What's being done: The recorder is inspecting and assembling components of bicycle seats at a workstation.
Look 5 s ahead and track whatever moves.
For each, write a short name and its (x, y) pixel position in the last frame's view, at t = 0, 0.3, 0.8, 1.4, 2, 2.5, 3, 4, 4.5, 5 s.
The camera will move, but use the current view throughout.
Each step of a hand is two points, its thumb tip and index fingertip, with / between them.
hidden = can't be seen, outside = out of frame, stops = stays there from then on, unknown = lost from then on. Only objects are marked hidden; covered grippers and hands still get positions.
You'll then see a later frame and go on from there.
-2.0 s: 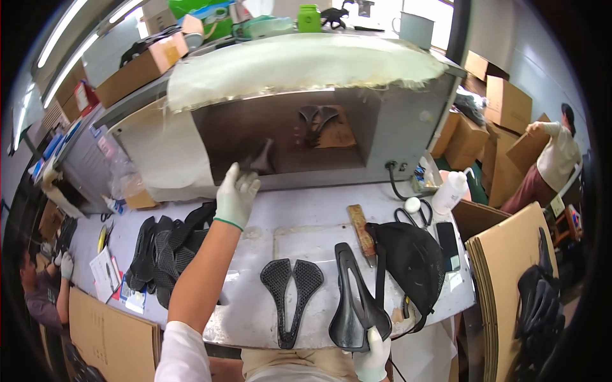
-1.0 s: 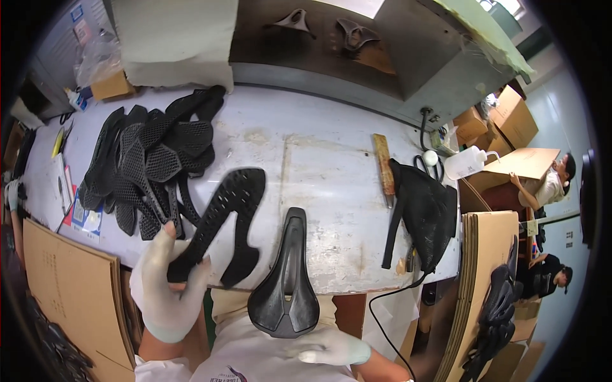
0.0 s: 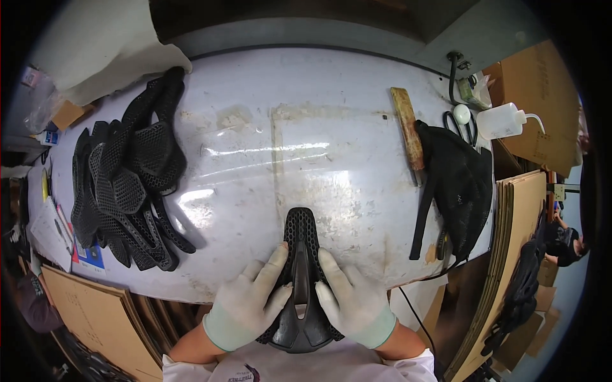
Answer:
black bicycle saddle shell: (301, 291) (300, 289) (302, 297) (303, 306) (303, 307) (304, 304) (304, 303) (307, 297) (298, 303) (305, 302)
black honeycomb saddle pad: (301, 272) (300, 270) (302, 279) (302, 281) (309, 298) (309, 294) (308, 295) (307, 288) (295, 296) (299, 296)
left hand: (288, 290)/(281, 246) (285, 288)/(280, 246) (289, 301)/(284, 260) (297, 288)/(286, 245) (294, 269)/(299, 227) (297, 264)/(304, 226) (296, 262)/(300, 227) (295, 307)/(293, 266) (239, 357)/(261, 307) (280, 362)/(276, 319)
right hand: (321, 287)/(324, 251) (320, 288)/(322, 252) (318, 301)/(320, 263) (312, 292)/(318, 256) (331, 353)/(321, 324) (336, 355)/(325, 328) (331, 360)/(320, 331) (332, 334)/(323, 324) stops

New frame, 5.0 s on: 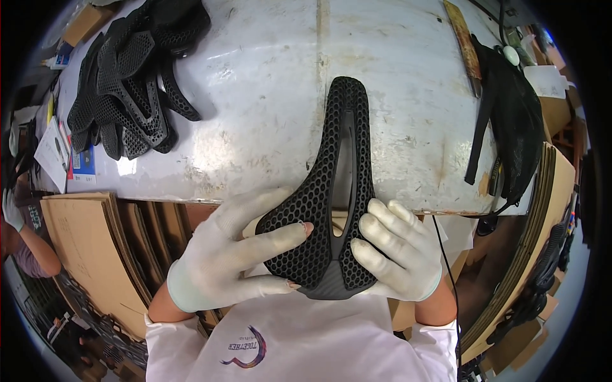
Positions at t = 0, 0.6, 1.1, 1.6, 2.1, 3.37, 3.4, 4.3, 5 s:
black bicycle saddle shell: (339, 208) (334, 204) (331, 205) (333, 203) (322, 257) (317, 268) (316, 266) (305, 278) (288, 270)
black honeycomb saddle pad: (333, 199) (332, 195) (330, 193) (333, 191) (318, 244) (317, 252) (316, 254) (300, 300) (291, 291)
left hand: (293, 297)/(297, 226) (294, 303)/(308, 235) (287, 257)/(299, 247) (294, 259)/(311, 219) (319, 255)/(310, 195) (317, 274)/(324, 227) (316, 273)/(325, 232) (313, 313)/(315, 281) (307, 305)/(309, 273)
right hand: (365, 261)/(354, 245) (363, 262)/(354, 244) (359, 271)/(349, 248) (357, 264)/(348, 247) (349, 308)/(340, 297) (319, 291)/(314, 227) (319, 289)/(314, 228) (305, 340)/(334, 306) (297, 323)/(334, 295)

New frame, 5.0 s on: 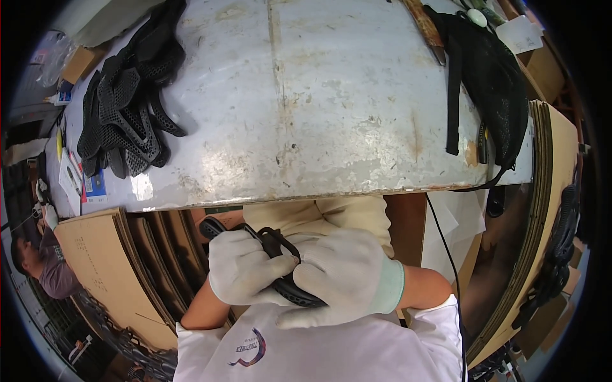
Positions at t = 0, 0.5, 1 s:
black honeycomb saddle pad: (277, 281) (255, 271) (258, 287)
left hand: (297, 296)/(292, 262) (294, 281)/(303, 254) (146, 319)/(188, 280)
right hand: (285, 312)/(318, 282) (293, 299)/(325, 279) (357, 295)/(365, 265)

